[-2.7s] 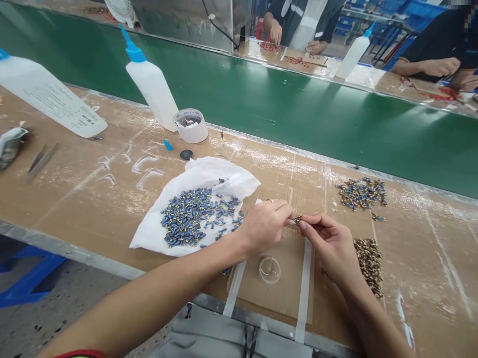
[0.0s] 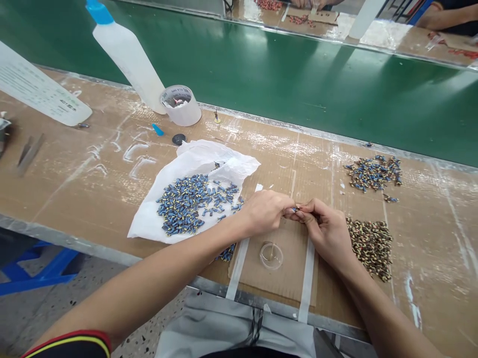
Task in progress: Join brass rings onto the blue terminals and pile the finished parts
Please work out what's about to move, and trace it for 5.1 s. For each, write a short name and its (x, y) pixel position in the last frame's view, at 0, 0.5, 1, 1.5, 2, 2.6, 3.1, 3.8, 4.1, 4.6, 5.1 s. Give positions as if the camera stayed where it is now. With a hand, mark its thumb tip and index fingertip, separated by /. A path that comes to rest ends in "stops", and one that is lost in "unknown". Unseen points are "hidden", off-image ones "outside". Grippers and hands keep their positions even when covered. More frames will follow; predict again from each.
blue terminal with brass ring: (294, 210) (297, 205) (295, 210) (297, 204) (363, 180) hidden hidden hidden hidden hidden hidden
blue terminal: hidden hidden hidden hidden hidden hidden (246, 219) (289, 210) (288, 206) (297, 206) (294, 212)
left hand: (282, 213)/(285, 219) (293, 208)/(289, 217) (283, 212)/(282, 219) (293, 204)/(296, 207) (226, 245)/(237, 224) (239, 228)/(243, 222) (244, 214)/(240, 217) (292, 210)/(286, 211) (295, 209)/(292, 208) (309, 208)/(303, 212) (303, 218)/(295, 217)
right hand: (299, 211)/(298, 218) (302, 207)/(298, 209) (298, 211)/(297, 219) (302, 208)/(299, 213) (366, 181)/(363, 178) (363, 185)/(359, 180) (357, 186)/(351, 183) (336, 194)/(327, 192) (306, 208)/(299, 205) (306, 208)/(297, 208) (302, 211)/(294, 212)

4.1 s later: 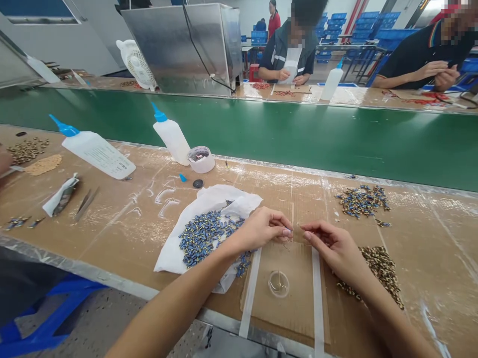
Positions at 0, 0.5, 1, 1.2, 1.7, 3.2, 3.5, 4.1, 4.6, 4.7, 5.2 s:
wooden toothpick: (279, 280) (279, 280) (279, 280) (279, 280) (280, 279) (292, 266) (306, 234) stops
left hand: (296, 235)/(294, 234) (306, 232)/(304, 237) (302, 241)/(298, 242) (298, 235)/(293, 235) (295, 230)/(293, 228) (296, 236)/(298, 235) (297, 239)/(299, 239) stops
right hand: (306, 234)/(301, 231) (306, 233)/(299, 234) (302, 236)/(296, 238) (300, 243)/(298, 248) (282, 278)/(282, 276) (297, 254)/(296, 257) (318, 229)/(317, 229) (315, 230)/(315, 228) (311, 234)/(310, 231) stops

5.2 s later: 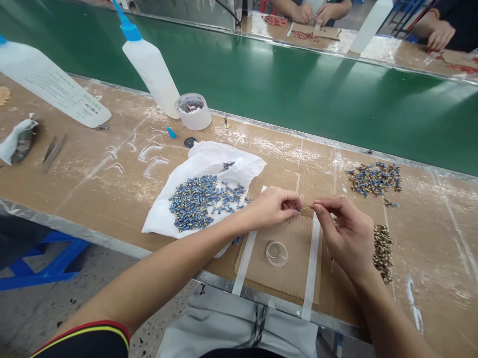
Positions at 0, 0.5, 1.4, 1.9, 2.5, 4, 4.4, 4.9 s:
small brass ring: hidden hidden hidden hidden (337, 203) (306, 206) (303, 207) (299, 213)
wooden toothpick: (308, 207) (283, 249) (277, 249) stops
left hand: (296, 213)/(301, 214) (296, 213)/(301, 216) (297, 209)/(299, 211) (297, 209)/(299, 211) (297, 209)/(299, 211) (298, 205)/(296, 211) (292, 209)/(292, 213) (289, 213)/(290, 219)
right hand: (318, 207)/(317, 207) (293, 245)/(288, 248) (343, 214)/(337, 213) (335, 209)/(329, 205) (342, 207)/(336, 204) (308, 210)/(309, 213) (304, 212)/(306, 218) (301, 216)/(304, 223)

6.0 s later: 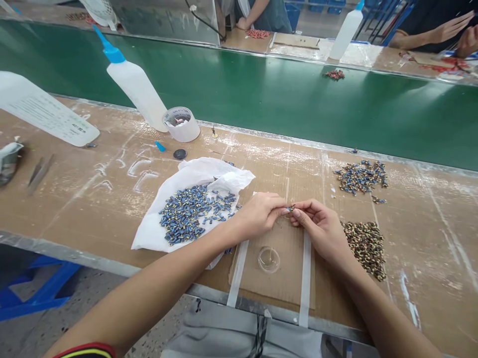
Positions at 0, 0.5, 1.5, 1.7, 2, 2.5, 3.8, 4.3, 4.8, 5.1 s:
left hand: (286, 209)/(285, 217) (283, 216)/(281, 224) (286, 213)/(278, 222) (286, 214)/(278, 224) (283, 217)/(278, 227) (285, 217)/(277, 227) (289, 213)/(287, 217) (286, 217)/(290, 214) (281, 210)/(281, 215) (281, 210)/(283, 213)
right hand: (294, 211)/(293, 210) (290, 217)/(292, 224) (293, 212)/(291, 212) (293, 214)/(291, 217) (290, 217)/(291, 224) (291, 215)/(289, 220) (295, 210)/(291, 209) (294, 213)/(288, 208) (293, 216)/(289, 211) (294, 215)/(292, 208)

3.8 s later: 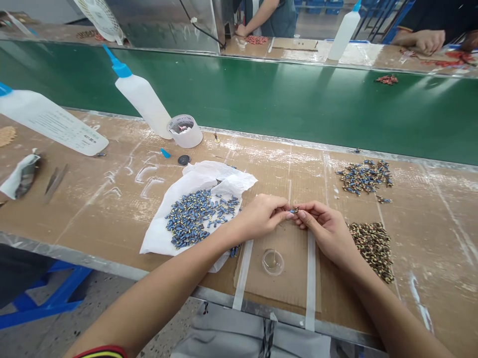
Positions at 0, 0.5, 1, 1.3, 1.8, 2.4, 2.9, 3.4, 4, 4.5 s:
blue terminal: (292, 212) (290, 214) (288, 211) (289, 212) (316, 195) (359, 185) hidden hidden hidden hidden
small brass ring: (296, 210) (294, 214) (291, 215) (293, 213) (320, 196) (361, 185) hidden hidden hidden hidden
blue terminal: hidden hidden hidden hidden hidden hidden (268, 208) (282, 206) (286, 212) (294, 217)
left hand: (292, 215)/(290, 219) (289, 219)/(293, 216) (284, 212)/(285, 218) (284, 212)/(286, 215) (283, 215)/(283, 215) (236, 246)/(238, 247) (262, 221)/(264, 225) (277, 207)/(284, 212) (284, 212)/(290, 214) (291, 218)/(296, 218)
right hand: (298, 212)/(294, 211) (297, 215)/(291, 210) (296, 218)/(292, 213) (297, 217)/(295, 210) (323, 202)/(321, 197) (360, 187)/(358, 182) (345, 197)/(339, 191) (272, 253)/(271, 252) (281, 255)/(277, 264) (285, 242)/(282, 246)

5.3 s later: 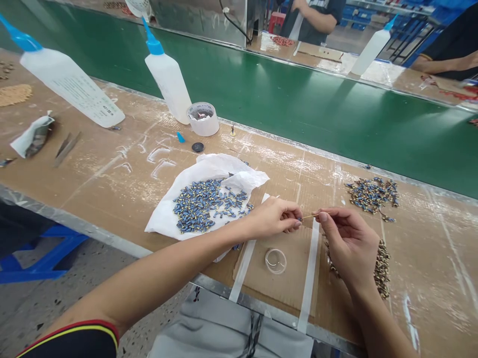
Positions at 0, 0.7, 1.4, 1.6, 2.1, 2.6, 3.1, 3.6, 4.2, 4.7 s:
small brass ring: (324, 215) (324, 215) (324, 215) (324, 215) (324, 215) (324, 215) (324, 215) (325, 214) (318, 212) (309, 213)
wooden toothpick: (310, 216) (308, 218) (307, 219) (307, 218) (302, 245) (277, 255) stops
right hand: (322, 217)/(321, 214) (318, 219)/(318, 216) (315, 222)/(315, 220) (315, 221)/(315, 219) (315, 240)/(312, 241) (293, 253)/(283, 248) (324, 215)/(325, 212) (328, 212)/(327, 216) (321, 215)/(318, 211) (312, 217)/(311, 214)

